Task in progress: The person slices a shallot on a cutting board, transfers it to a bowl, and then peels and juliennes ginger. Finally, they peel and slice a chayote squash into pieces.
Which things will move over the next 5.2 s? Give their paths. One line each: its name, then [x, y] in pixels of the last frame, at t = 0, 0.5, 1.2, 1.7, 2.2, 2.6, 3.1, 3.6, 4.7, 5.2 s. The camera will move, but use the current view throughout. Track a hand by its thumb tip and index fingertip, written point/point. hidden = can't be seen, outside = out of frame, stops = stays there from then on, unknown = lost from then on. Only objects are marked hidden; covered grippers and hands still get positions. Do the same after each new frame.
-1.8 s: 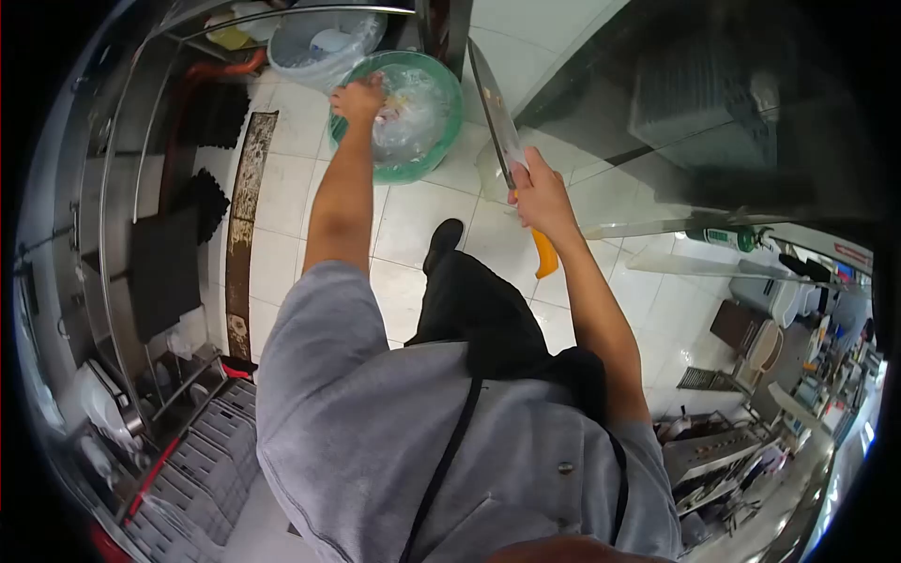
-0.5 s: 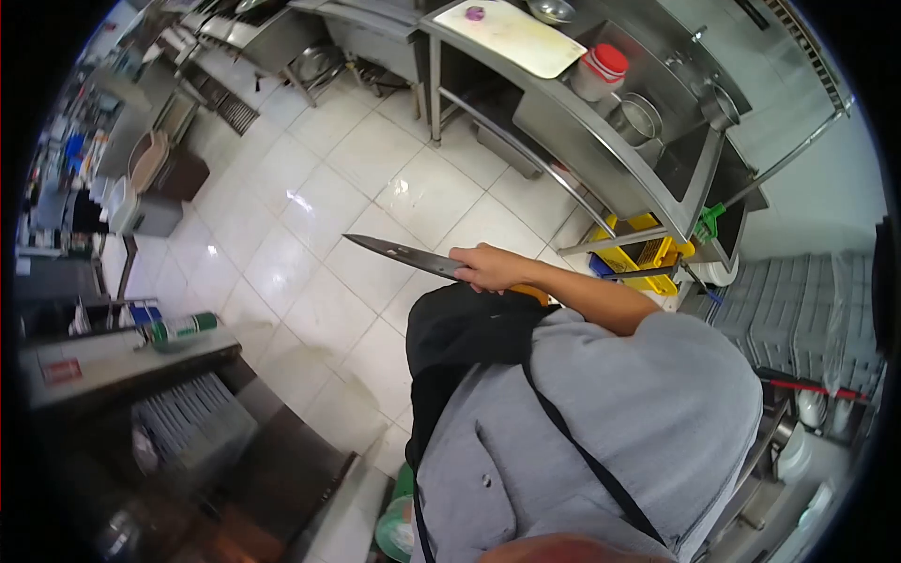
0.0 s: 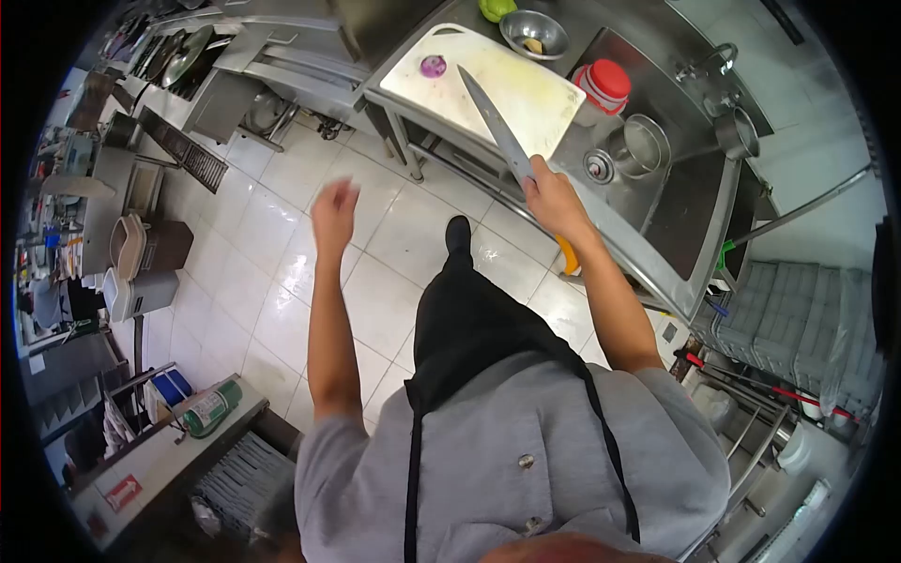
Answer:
large knife with yellow handle: [512, 152] [494, 102] [484, 101] [520, 104] [533, 112] [542, 123] [542, 126] [534, 132] [528, 126] [523, 127]
purple shallot: [432, 66] [437, 67] [433, 67] [454, 78] [464, 70] [501, 95] [490, 86] stops
left hand: [355, 188]/[349, 179] [433, 74]/[430, 63] [431, 75]/[426, 63] [467, 84]/[452, 69] [472, 71]/[465, 66] [499, 97]/[501, 92] [484, 88]/[486, 82] [485, 88]/[489, 84] [480, 90]/[482, 86] [479, 91]/[481, 87]
right hand: [524, 183]/[530, 179] [523, 132]/[521, 120] [512, 125]/[510, 118] [540, 124]/[542, 124] [555, 134]/[558, 129] [569, 149]/[572, 144] [573, 156]/[570, 147] [561, 158]/[562, 154] [558, 150]/[555, 145] [552, 152]/[551, 145]

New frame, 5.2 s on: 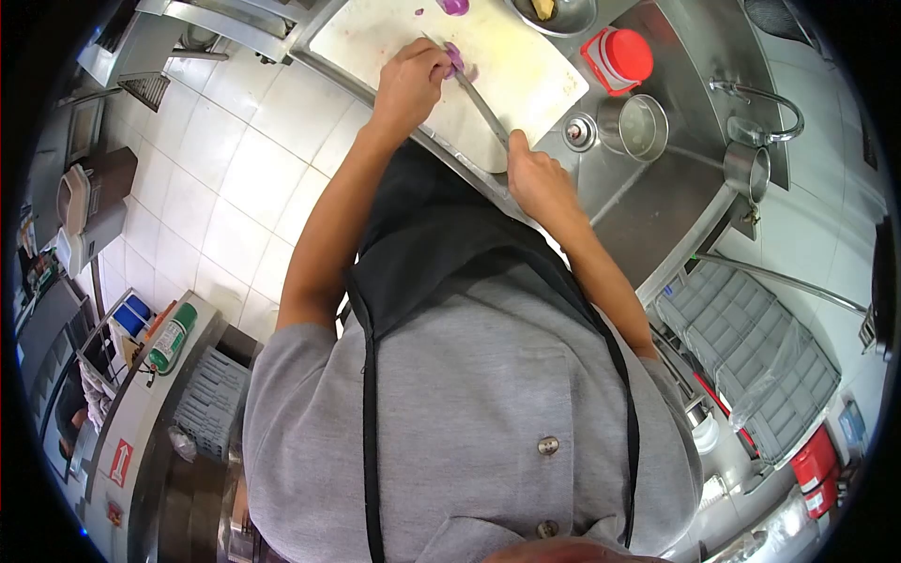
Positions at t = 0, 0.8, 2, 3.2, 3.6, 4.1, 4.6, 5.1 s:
large knife with yellow handle: [493, 121] [506, 123] [490, 128] [504, 121] [512, 125] [501, 123] [491, 119] [486, 117]
right hand: [520, 163]/[521, 153] [518, 155]/[528, 146] [508, 163]/[518, 157] [523, 163]/[529, 155] [547, 178]/[546, 165] [534, 175]/[533, 160] [509, 155]/[518, 149] [515, 158]/[515, 146]

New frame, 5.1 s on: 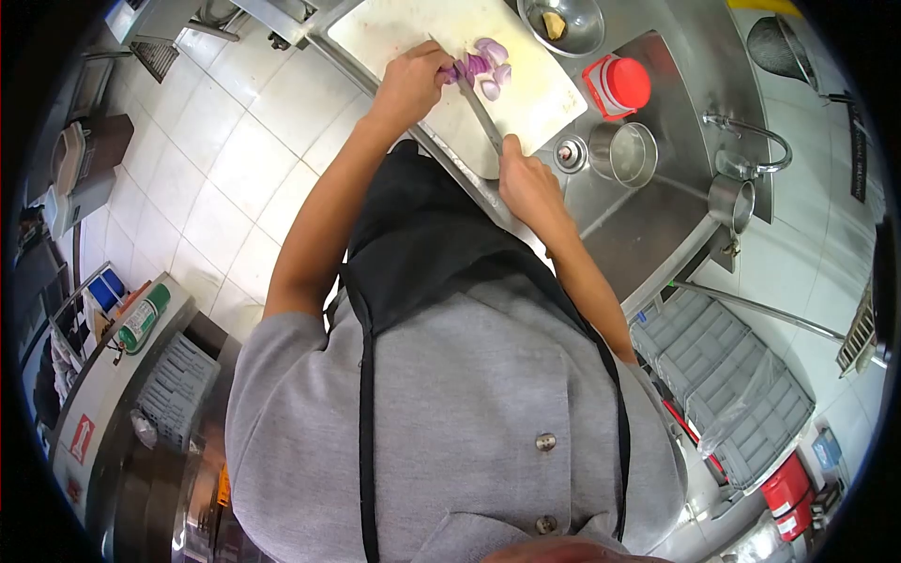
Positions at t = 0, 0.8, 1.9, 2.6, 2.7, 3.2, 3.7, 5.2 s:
large knife with yellow handle: [487, 124] [499, 130] [490, 131] [503, 130] [513, 135] [531, 138] [521, 145] [477, 128]
purple shallot: [470, 68] [479, 67] [479, 69] [483, 68] [483, 68] [488, 68] [492, 73] [464, 52]
left hand: [445, 73]/[449, 65] [451, 72]/[457, 66] [447, 74]/[451, 69] [445, 70]/[448, 63] [447, 60]/[449, 34] [468, 85]/[488, 17] [490, 103]/[510, 46] [486, 42]/[477, 25]
right hand: [511, 166]/[512, 155] [513, 166]/[522, 160] [512, 180]/[516, 166] [521, 178]/[527, 164] [529, 178]/[538, 163] [544, 178]/[552, 165] [534, 180]/[545, 167] [475, 143]/[471, 157]

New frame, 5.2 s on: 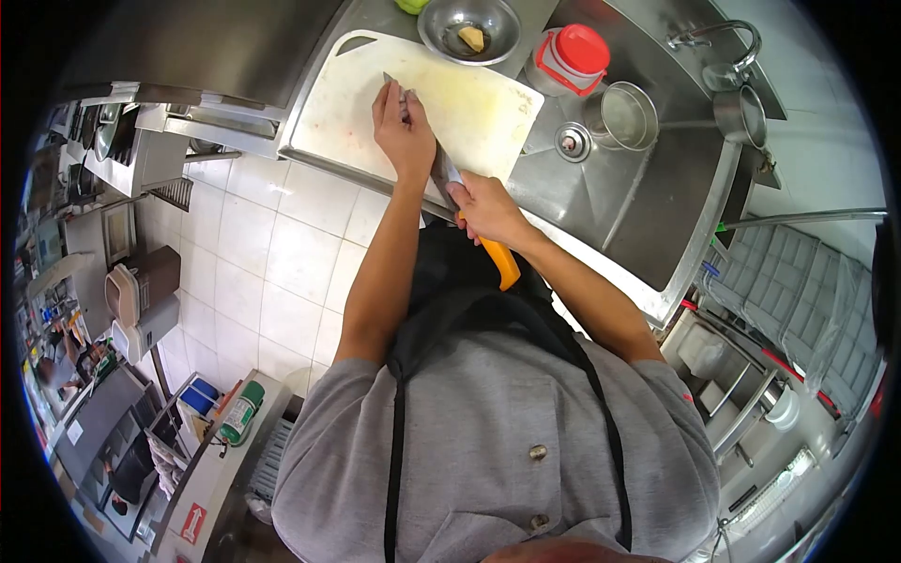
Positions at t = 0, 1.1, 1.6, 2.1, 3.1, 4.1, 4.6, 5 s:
large knife with yellow handle: [446, 172] [559, 104] [563, 100] [503, 150] [485, 171] [484, 167] [502, 170] [491, 167]
purple shallot: [404, 110] [478, 42] [470, 46] stops
peeled yellow ginger piece: [472, 38] [472, 38] [477, 25] [396, 128] [422, 130] stops
left hand: [413, 93]/[400, 81] [478, 12]/[481, 7] [481, 43]/[481, 23] [407, 139]/[398, 118] [417, 128]/[411, 121] stops
right hand: [450, 187]/[454, 199] [567, 113]/[563, 127] [566, 117]/[559, 126] [524, 176]/[529, 186] [511, 206]/[517, 196] [512, 200]/[520, 195] [536, 199]/[544, 193] [518, 192]/[528, 186]

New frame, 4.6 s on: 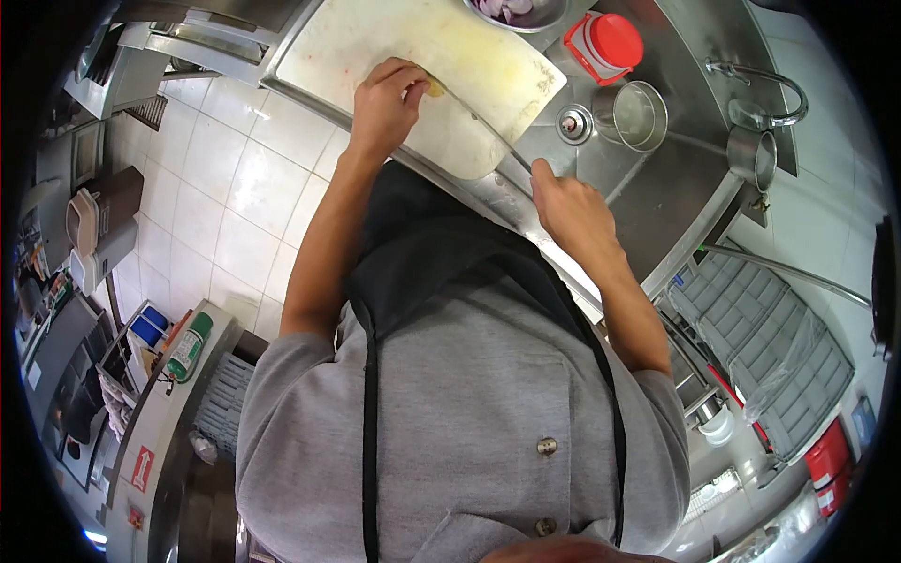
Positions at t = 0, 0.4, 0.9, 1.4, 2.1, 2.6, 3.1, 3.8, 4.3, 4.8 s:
large knife with yellow handle: [507, 145] [494, 137] [493, 138] [509, 146] [504, 142] [486, 135] [500, 140] [490, 140] [488, 135] [492, 141]
right hand: [536, 184]/[546, 180] [516, 170]/[528, 166] [514, 172]/[527, 166] [539, 186]/[548, 180] [527, 177]/[541, 173] [504, 168]/[516, 162] [523, 174]/[537, 170] [514, 176]/[526, 172] [513, 173]/[526, 168] [516, 178]/[530, 175]

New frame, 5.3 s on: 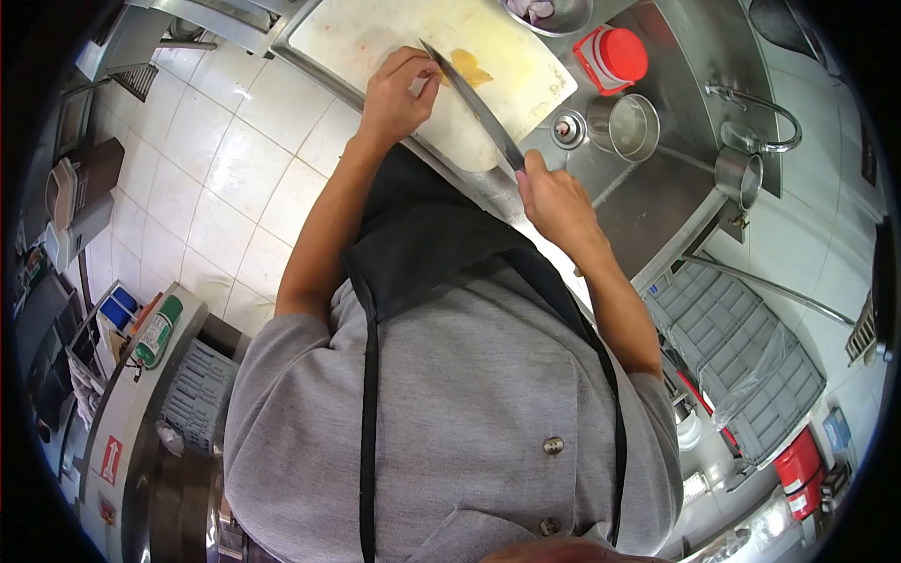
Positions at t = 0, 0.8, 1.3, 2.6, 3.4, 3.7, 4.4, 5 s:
large knife with yellow handle: [501, 137] [483, 123] [485, 123] [520, 124] [568, 148] [563, 144] [541, 152] [499, 148]
peeled yellow ginger piece: [460, 69] [463, 70] [465, 69] [465, 70] [466, 69] [464, 69] [438, 71] [431, 86]
left hand: [434, 73]/[436, 65] [436, 74]/[436, 67] [441, 73]/[441, 66] [442, 67]/[465, 55] [478, 51]/[474, 39] [475, 53]/[481, 38] [410, 80]/[412, 65] [419, 86]/[419, 71]
right hand: [520, 175]/[535, 174] [499, 155]/[513, 153] [503, 157]/[515, 152] [538, 165]/[549, 152] [576, 196]/[589, 193] [570, 190]/[583, 189] [552, 188]/[564, 189] [519, 188]/[528, 186]

